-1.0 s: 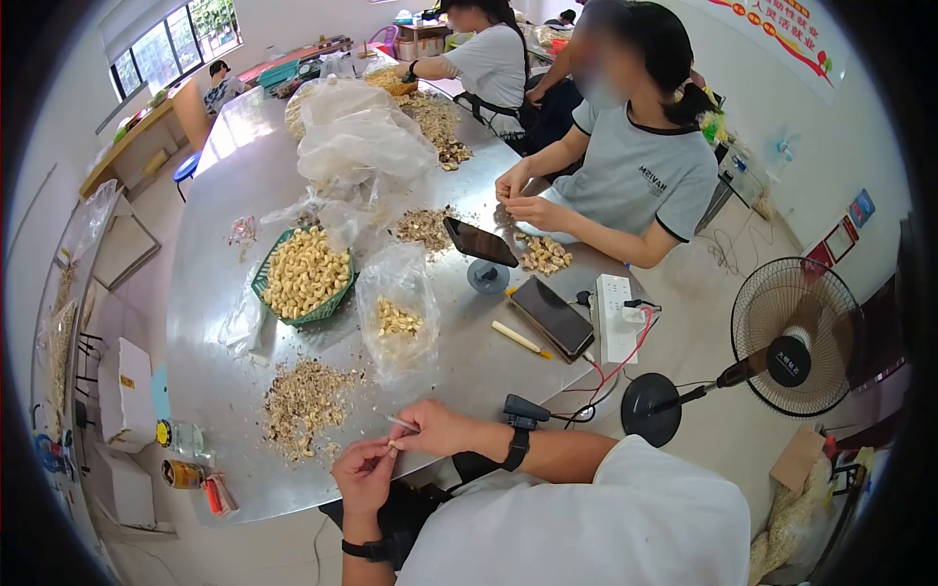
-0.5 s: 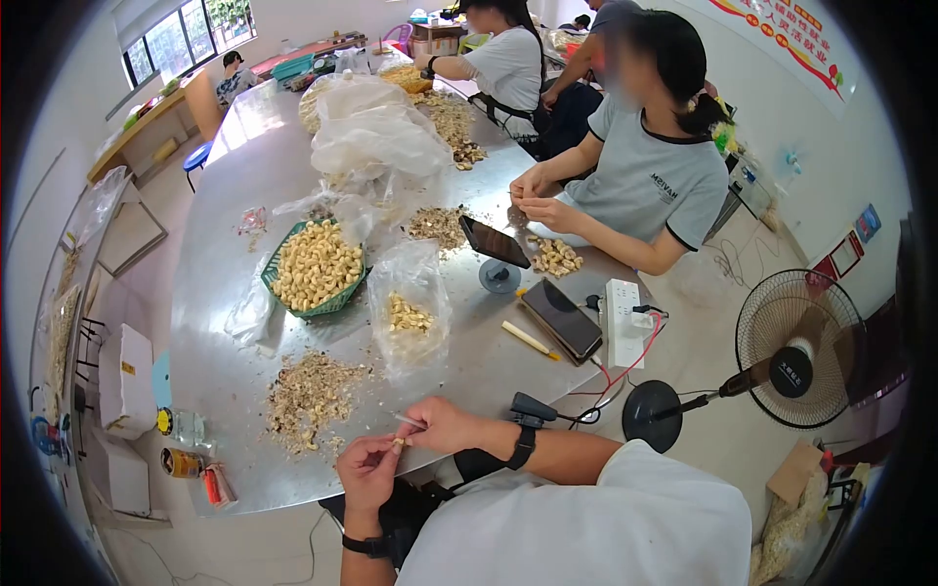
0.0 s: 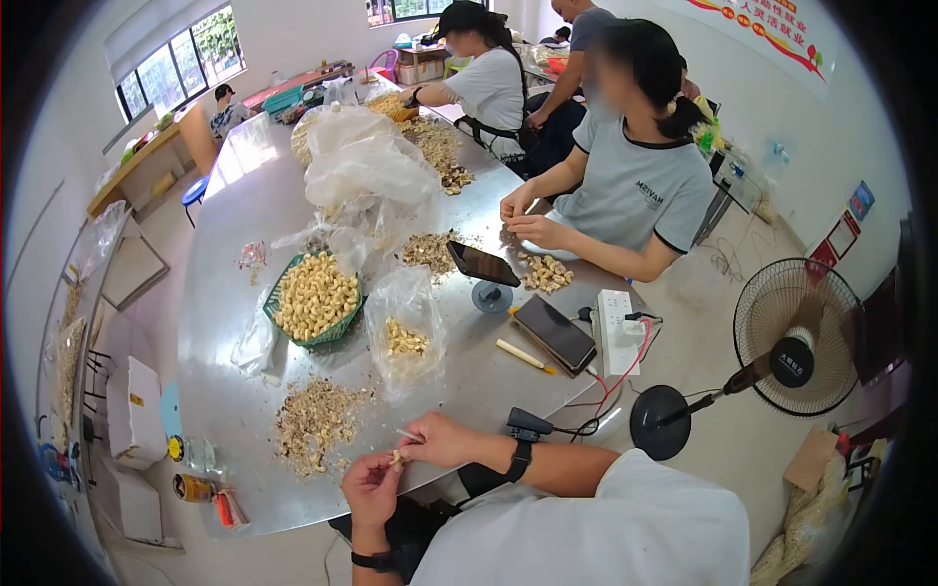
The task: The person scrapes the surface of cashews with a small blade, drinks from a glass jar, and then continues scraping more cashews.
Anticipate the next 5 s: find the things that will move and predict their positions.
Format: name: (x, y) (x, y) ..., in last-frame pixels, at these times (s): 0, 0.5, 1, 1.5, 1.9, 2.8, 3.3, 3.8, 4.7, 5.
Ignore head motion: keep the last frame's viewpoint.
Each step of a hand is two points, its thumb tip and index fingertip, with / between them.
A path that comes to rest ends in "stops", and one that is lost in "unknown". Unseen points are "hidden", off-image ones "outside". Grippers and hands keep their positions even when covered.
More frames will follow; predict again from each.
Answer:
small metal blade: (409, 435) (409, 435) (411, 436) (409, 437) (408, 435) (407, 437) (385, 454) (401, 470) stops
cashew nut: (396, 456) (394, 454) (395, 458) (393, 458) (392, 458) (392, 460) (383, 472) (376, 460) stops
left hand: (397, 463)/(391, 459) (396, 462)/(389, 458) (404, 467)/(387, 459) (400, 467)/(387, 459) (397, 466)/(385, 455) (402, 469)/(385, 459) (389, 475)/(376, 460) stops
right hand: (405, 454)/(408, 452) (407, 451)/(412, 445) (405, 449)/(416, 444) (402, 448)/(416, 444) (401, 450)/(416, 445) (395, 450)/(419, 446) (386, 461)/(389, 458) (469, 430)/(438, 395) (712, 249)/(702, 208) (757, 339)/(764, 287)

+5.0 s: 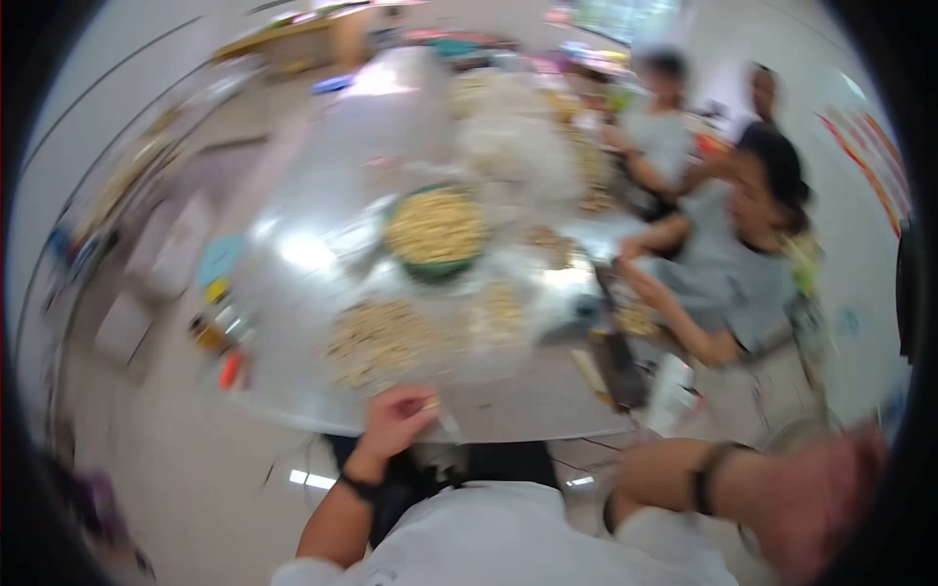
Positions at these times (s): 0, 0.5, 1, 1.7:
small metal blade: (447, 422) (452, 399) (458, 403) (456, 395)
cashew nut: (431, 403) (452, 413) stops
left hand: (434, 415)/(433, 397) (452, 425)/(449, 406) stops
right hand: (819, 400)/(831, 372) (452, 437)/(457, 423) (459, 418)/(458, 401) (461, 405)/(459, 404)

